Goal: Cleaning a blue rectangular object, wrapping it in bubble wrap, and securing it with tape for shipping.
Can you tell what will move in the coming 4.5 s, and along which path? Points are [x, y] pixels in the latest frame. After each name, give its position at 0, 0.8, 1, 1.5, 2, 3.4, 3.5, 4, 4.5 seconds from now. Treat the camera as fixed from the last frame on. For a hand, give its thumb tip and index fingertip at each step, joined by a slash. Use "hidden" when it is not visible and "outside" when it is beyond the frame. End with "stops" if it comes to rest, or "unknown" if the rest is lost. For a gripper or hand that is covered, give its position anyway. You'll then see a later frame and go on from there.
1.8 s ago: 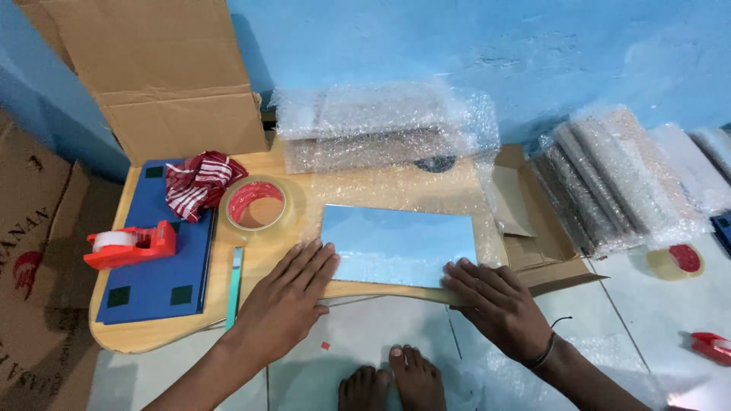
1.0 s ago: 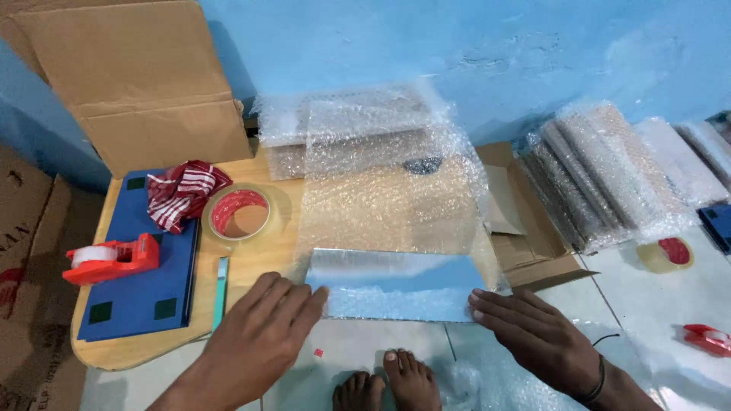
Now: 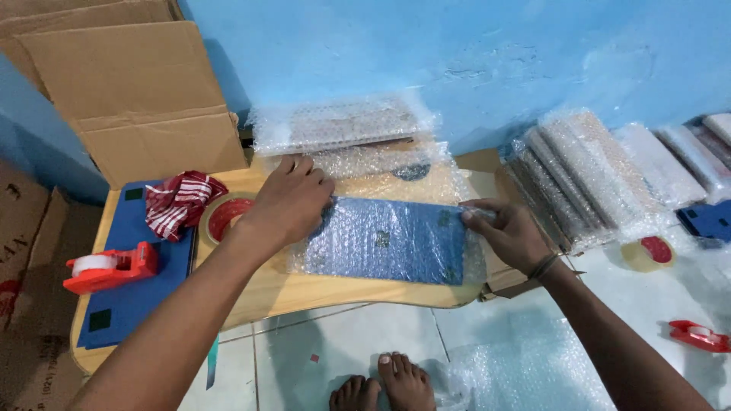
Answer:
blue-backed rectangular mirror: [386, 240] [392, 250] [377, 243] [365, 247] [367, 251] [358, 269] [361, 269] [363, 271] [366, 272]
clear bubble wrap sheet: [386, 223] [390, 227] [379, 221] [365, 223] [368, 225] [359, 237] stops
left hand: [317, 211]/[322, 192] [373, 258]/[368, 225] [373, 278]/[367, 233] [337, 306]/[356, 240] [329, 303]/[351, 242] [362, 298]/[346, 250] [364, 297]/[343, 253] [366, 297]/[330, 245] [367, 296]/[329, 246]
right hand: [469, 220]/[466, 209] [451, 232]/[455, 210] [393, 310]/[396, 248] [412, 304]/[385, 247] [415, 300]/[391, 251] [376, 281]/[384, 243] [383, 283]/[391, 243] [404, 258]/[406, 226] [367, 196]/[370, 161]

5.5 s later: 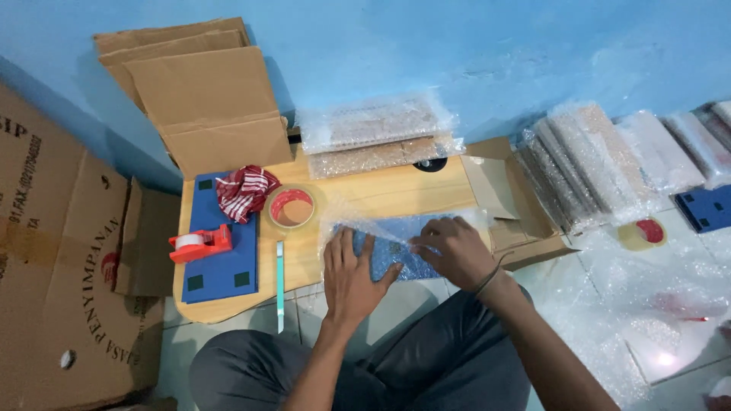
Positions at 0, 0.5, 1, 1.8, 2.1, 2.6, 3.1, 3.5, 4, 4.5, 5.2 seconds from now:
blue-backed rectangular mirror: [396, 248] [405, 248] [405, 246] [398, 251] [410, 249] [415, 252] [418, 255] [417, 256] [421, 251] [416, 259] [406, 250]
clear bubble wrap sheet: [399, 241] [407, 243] [408, 244] [402, 249] [412, 248] [417, 249] [420, 253] [421, 254] [421, 250] [416, 258] [408, 250]
left hand: [402, 265]/[371, 237] [393, 259]/[398, 217] [380, 268]/[371, 257] [338, 269]/[341, 242] [337, 255]/[344, 244] [342, 223]/[353, 225] [349, 247]/[351, 224] [340, 255]/[346, 251] [404, 261]/[408, 240] [405, 284]/[398, 254] [396, 270]/[389, 243]
right hand: [415, 248]/[413, 244] [416, 267]/[414, 255] [428, 270]/[435, 243] [427, 274]/[434, 249] [438, 275]/[443, 249] [445, 274]/[454, 248] [447, 277]/[454, 249] [447, 277]/[454, 250] [445, 275]/[447, 257] [429, 257]/[437, 232] [448, 248]/[455, 216]

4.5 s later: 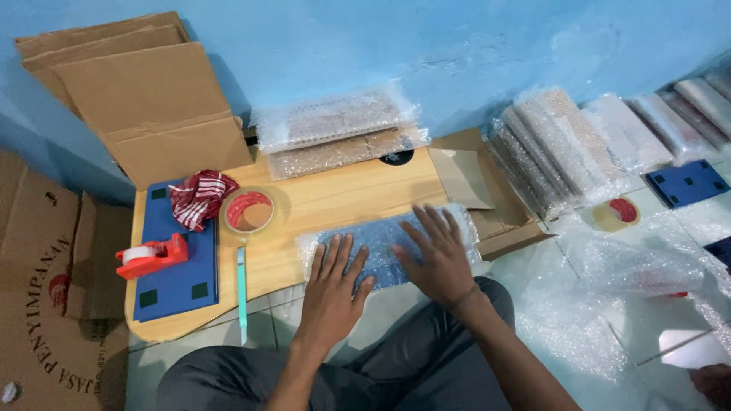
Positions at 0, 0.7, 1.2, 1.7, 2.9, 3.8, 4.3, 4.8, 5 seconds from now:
blue-backed rectangular mirror: [386, 252] [377, 244] [373, 237] [366, 227] stops
clear bubble wrap sheet: [386, 251] [379, 244] [376, 237] [370, 227] stops
red tape dispenser: [152, 257] [152, 257] [152, 257] [152, 257] [152, 257] [152, 257] [152, 257] [166, 266] [281, 315]
left hand: [372, 279]/[364, 249] [364, 265]/[356, 238] [407, 258]/[380, 212] [392, 254]/[372, 212] [377, 253]/[348, 232] [350, 254]/[330, 239] [211, 242]/[179, 220] [165, 289]/[141, 261] [282, 340]/[265, 303]
right hand: [396, 250]/[402, 223] [417, 239]/[422, 206] [413, 233]/[418, 204] [402, 233]/[404, 206] [386, 246]/[389, 224] [390, 266]/[393, 243] [393, 313]/[391, 299] [365, 356]/[362, 344] [379, 323]/[371, 330]

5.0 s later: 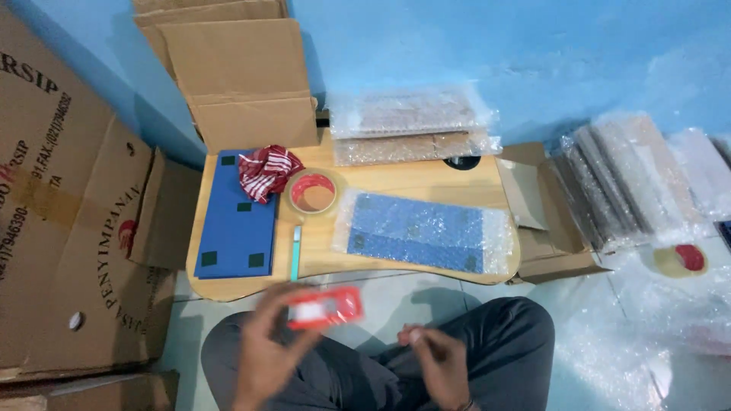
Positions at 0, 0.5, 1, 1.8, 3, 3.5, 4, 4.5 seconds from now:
red tape dispenser: [324, 308] [368, 332] [368, 339] [380, 341] [393, 342] [399, 344] [373, 334] [280, 299]
small piece of clear tape: hidden hidden hidden [416, 354] [428, 348] [433, 349] [445, 336] [434, 338]
left hand: [324, 333]/[314, 293] [350, 353]/[366, 319] [348, 357]/[369, 326] [357, 357]/[375, 325] [388, 359]/[386, 328] [396, 361]/[392, 332] [372, 352]/[364, 320] [284, 323]/[261, 287]
right hand: [414, 336]/[403, 341] [392, 339]/[392, 324] [390, 352]/[392, 353] [424, 352]/[417, 359] [427, 349]/[433, 361] [434, 348]/[443, 360] [452, 334]/[454, 347] [440, 341]/[430, 344]

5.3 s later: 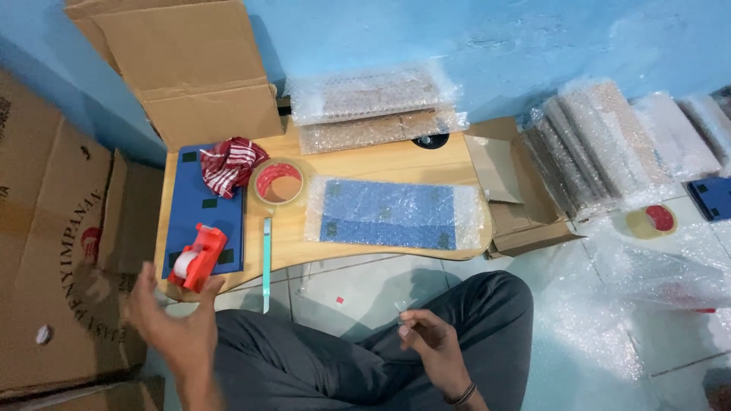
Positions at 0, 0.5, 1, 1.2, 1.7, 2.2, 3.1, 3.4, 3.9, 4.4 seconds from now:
small piece of clear tape: [402, 311] [384, 316] [393, 299] [392, 298] [399, 252] [405, 210] [407, 212] stops
left hand: [222, 281]/[149, 264] [381, 315]/[378, 300] [394, 289]/[392, 292] [394, 293]/[388, 294] [399, 244]/[397, 242] [400, 205]/[399, 210] [400, 209]/[401, 211] [404, 212]/[402, 212] [403, 212]/[404, 211] [403, 212]/[391, 207]
right hand: [403, 331]/[401, 318] [388, 332]/[387, 314] [390, 317]/[391, 300] [390, 317]/[388, 300] [396, 268]/[399, 246] [421, 221]/[422, 215] [403, 228]/[406, 234] [400, 224]/[405, 237] [403, 232]/[406, 241] [405, 235]/[414, 228]

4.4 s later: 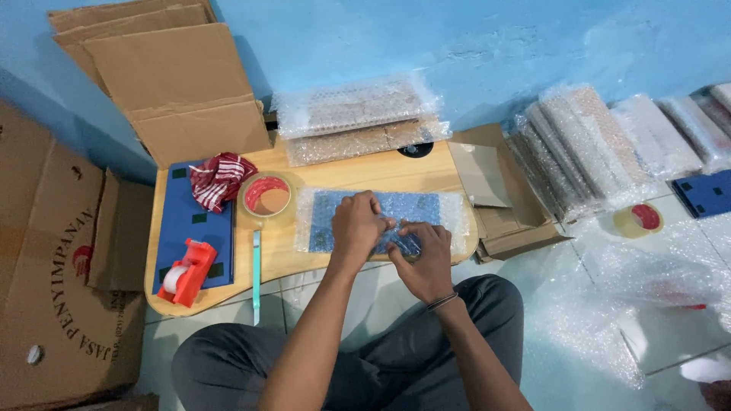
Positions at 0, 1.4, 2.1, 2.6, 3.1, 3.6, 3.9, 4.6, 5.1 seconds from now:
blue-backed rectangular mirror: [376, 223] [375, 225] [375, 227] [386, 239] [382, 242] [380, 247] [382, 250] stops
clear bubble wrap sheet: [380, 223] [380, 225] [379, 227] [390, 240] [384, 244] [383, 250] [385, 257] stops
left hand: [389, 223]/[377, 218] [377, 264]/[393, 230] [359, 265]/[346, 230] [346, 268]/[346, 238] [366, 295]/[346, 263] [378, 297]/[359, 270] [375, 286]/[359, 266] [378, 302]/[364, 282] [350, 299]/[343, 279]
right hand: [391, 246]/[399, 239] [400, 250]/[398, 237] [396, 255]/[396, 236] [403, 286]/[406, 261] [427, 251]/[425, 222] [418, 276]/[425, 244] [407, 299]/[425, 261] [424, 294]/[433, 284] [433, 288]/[440, 287]

